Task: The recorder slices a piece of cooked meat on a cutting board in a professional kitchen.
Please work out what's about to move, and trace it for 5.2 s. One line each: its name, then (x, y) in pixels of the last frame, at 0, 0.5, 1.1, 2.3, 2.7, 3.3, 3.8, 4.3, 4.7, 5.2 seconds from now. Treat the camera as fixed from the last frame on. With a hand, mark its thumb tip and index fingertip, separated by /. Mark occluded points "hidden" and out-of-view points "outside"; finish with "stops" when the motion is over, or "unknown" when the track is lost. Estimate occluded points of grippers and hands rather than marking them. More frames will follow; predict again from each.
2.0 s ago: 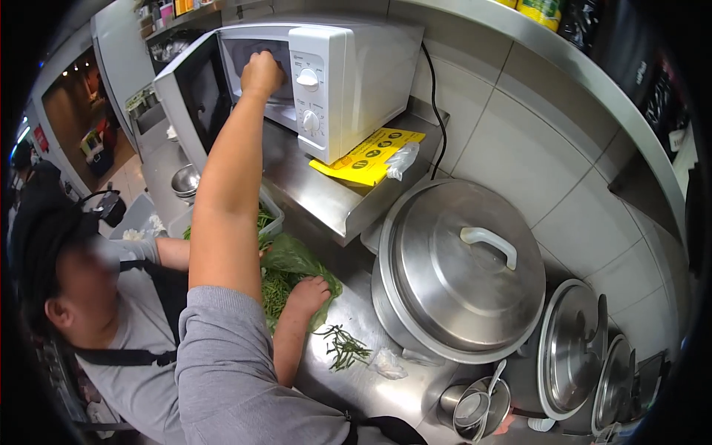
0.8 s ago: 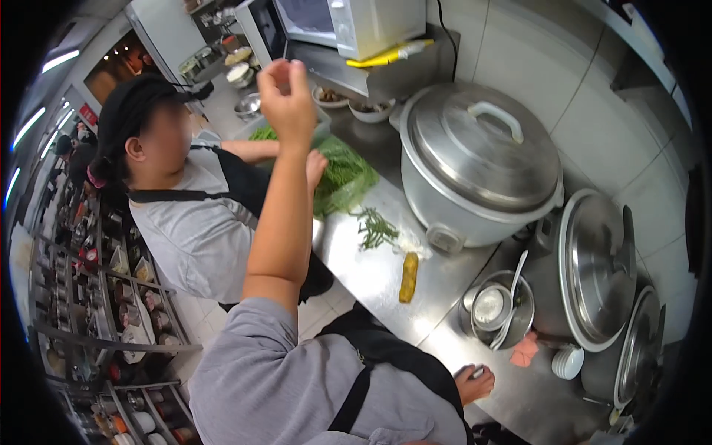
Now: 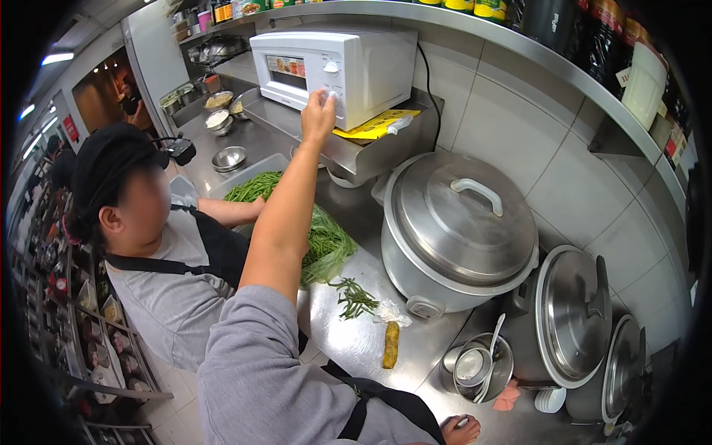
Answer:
yellow food roll: (390, 345) (390, 345) (390, 345) outside hidden hidden hidden hidden hidden hidden
left hand: (333, 96)/(320, 89) (330, 90)/(327, 98) (385, 298)/(378, 289) (265, 429)/(275, 420) unknown
right hand: (459, 418)/(467, 418) (463, 415)/(469, 416) (458, 416)/(469, 414) (306, 435)/(308, 431) outside unknown

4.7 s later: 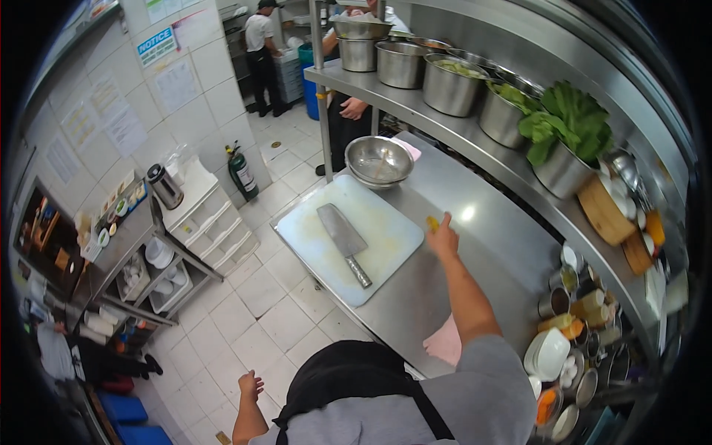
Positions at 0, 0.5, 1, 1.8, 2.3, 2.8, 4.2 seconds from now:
yellow food roll: (434, 226) (431, 176) (444, 185) (444, 185) (444, 185) (444, 185) hidden
white square dish: (551, 353) (551, 353) (551, 353) (551, 353) (551, 353) (553, 345) (432, 282)
left hand: (253, 369)/(254, 372) (296, 430)/(290, 425) (265, 341)/(264, 344) (270, 370)/(270, 366) (285, 345)/(282, 343) (285, 412)/(279, 413) (289, 418)/(291, 425)
right hand: (431, 231)/(449, 213) (424, 206)/(435, 193) (430, 302)/(437, 293) (371, 405)/(381, 396) (525, 385)/(534, 379) (539, 360)/(540, 359) (443, 306)/(447, 294)

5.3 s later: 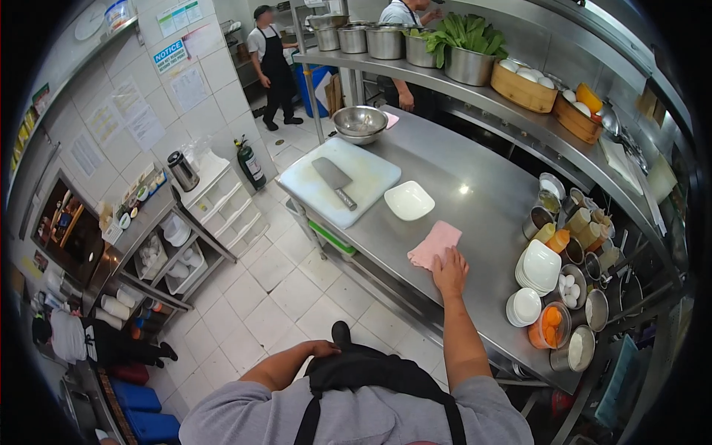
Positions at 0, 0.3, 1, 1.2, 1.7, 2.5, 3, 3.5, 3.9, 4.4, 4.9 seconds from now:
left hand: (343, 352)/(340, 351) (336, 351)/(329, 356) (344, 354)/(333, 355) (353, 353)/(352, 352) (335, 348)/(325, 352) (318, 356)/(311, 359) (315, 362)/(309, 365) (318, 359)/(311, 363) (309, 359)/(294, 345) (311, 356)/(296, 347) (305, 354)/(284, 338)

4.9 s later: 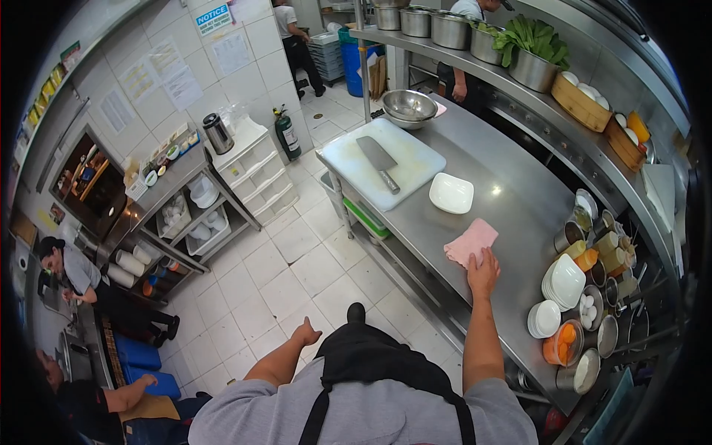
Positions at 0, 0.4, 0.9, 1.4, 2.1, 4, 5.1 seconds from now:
left hand: (321, 333)/(302, 314) (312, 334)/(295, 323) (330, 329)/(315, 318) (324, 334)/(310, 325) (326, 328)/(312, 320) (338, 325)/(336, 325) (333, 337)/(326, 337)

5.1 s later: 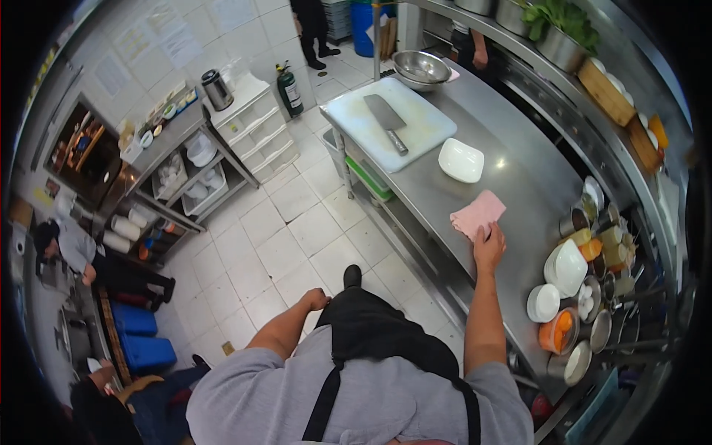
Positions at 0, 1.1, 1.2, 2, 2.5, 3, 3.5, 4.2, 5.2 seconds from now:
orange half: (657, 131) (657, 131) (657, 131) (657, 131) (660, 137) (665, 127) (530, 233) (509, 271) (540, 264)
left hand: (331, 299)/(324, 299) (337, 286)/(331, 283) (335, 281)/(328, 283) (338, 296)/(331, 292) (344, 285)/(336, 288) (332, 299)/(327, 306) (340, 267)/(334, 272) (328, 292)/(322, 293) (331, 285)/(326, 289)
right hand: (482, 228)/(491, 222) (482, 228)/(492, 221) (480, 230)/(490, 224) (492, 228)/(496, 222) (660, 137)/(669, 137) (656, 126)/(678, 125) (520, 244)/(544, 216) (506, 280)/(521, 265) (573, 279)/(598, 224)

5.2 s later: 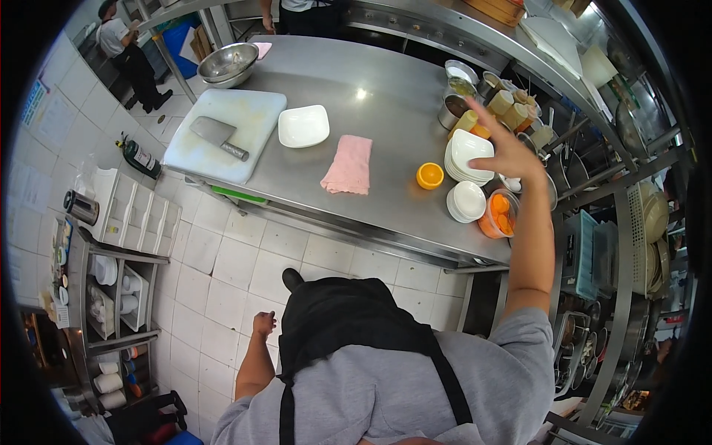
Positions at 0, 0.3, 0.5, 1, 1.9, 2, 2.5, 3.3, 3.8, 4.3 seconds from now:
orange half: (429, 176) (423, 167) (381, 209) outside outside outside outside outside outside hidden
left hand: (273, 310)/(273, 316) (274, 312)/(274, 317) (279, 322)/(277, 327) (275, 300)/(276, 307) (274, 285)/(272, 295) (272, 283)/(271, 292) (274, 306)/(271, 315) (250, 309)/(250, 316) (209, 346)/(213, 352) (230, 354)/(228, 349)
right hand: (475, 167)/(470, 99) (424, 183)/(422, 147) (382, 221)/(371, 205) outside (380, 192)/(383, 177) (357, 236)/(357, 220) (334, 258)/(331, 250) (340, 266)/(346, 263) (242, 300)/(248, 294) (226, 281)/(229, 282)

